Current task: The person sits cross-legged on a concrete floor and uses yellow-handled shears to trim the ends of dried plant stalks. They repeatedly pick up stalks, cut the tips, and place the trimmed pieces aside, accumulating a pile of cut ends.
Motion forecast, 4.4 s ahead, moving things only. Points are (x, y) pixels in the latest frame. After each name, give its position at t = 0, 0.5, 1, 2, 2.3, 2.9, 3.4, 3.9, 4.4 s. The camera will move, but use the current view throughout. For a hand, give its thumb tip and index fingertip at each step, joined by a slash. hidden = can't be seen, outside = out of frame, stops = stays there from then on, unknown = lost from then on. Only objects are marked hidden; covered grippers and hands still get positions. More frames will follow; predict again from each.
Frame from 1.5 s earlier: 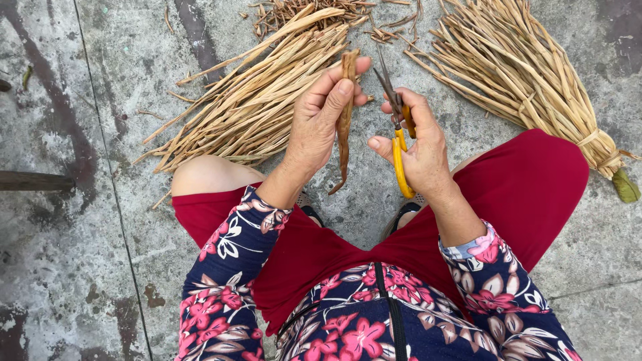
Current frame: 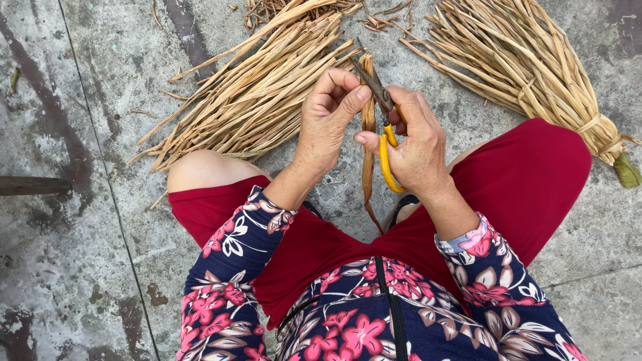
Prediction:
yellow-handled shears: (386, 120) (385, 121) (453, 107) (457, 155) (444, 154) (422, 118) (391, 117) (386, 117) (391, 118)
brown dried stalk with curled tip: (368, 142) (362, 141) hidden hidden hidden (338, 107) (339, 128) (334, 132) (334, 131)
pale dried stalk: hidden hidden (328, 104) (328, 104) (330, 126) (401, 39) (386, 98) (369, 122) (357, 129)
left hand: (365, 92)/(356, 90) (360, 90)/(354, 87) (301, 54)/(299, 58) (351, 128)/(357, 114) (356, 127)/(355, 125) (372, 48)/(380, 44) (360, 74)/(364, 68) (363, 85)/(361, 83) (365, 83)/(363, 80)
right hand: (352, 140)/(384, 90) (358, 134)/(381, 97) (428, 100)/(436, 89) (428, 175)/(456, 136) (428, 174)/(452, 138) (390, 147)/(430, 96) (365, 150)/(401, 93) (360, 153)/(391, 94) (366, 139)/(390, 97)

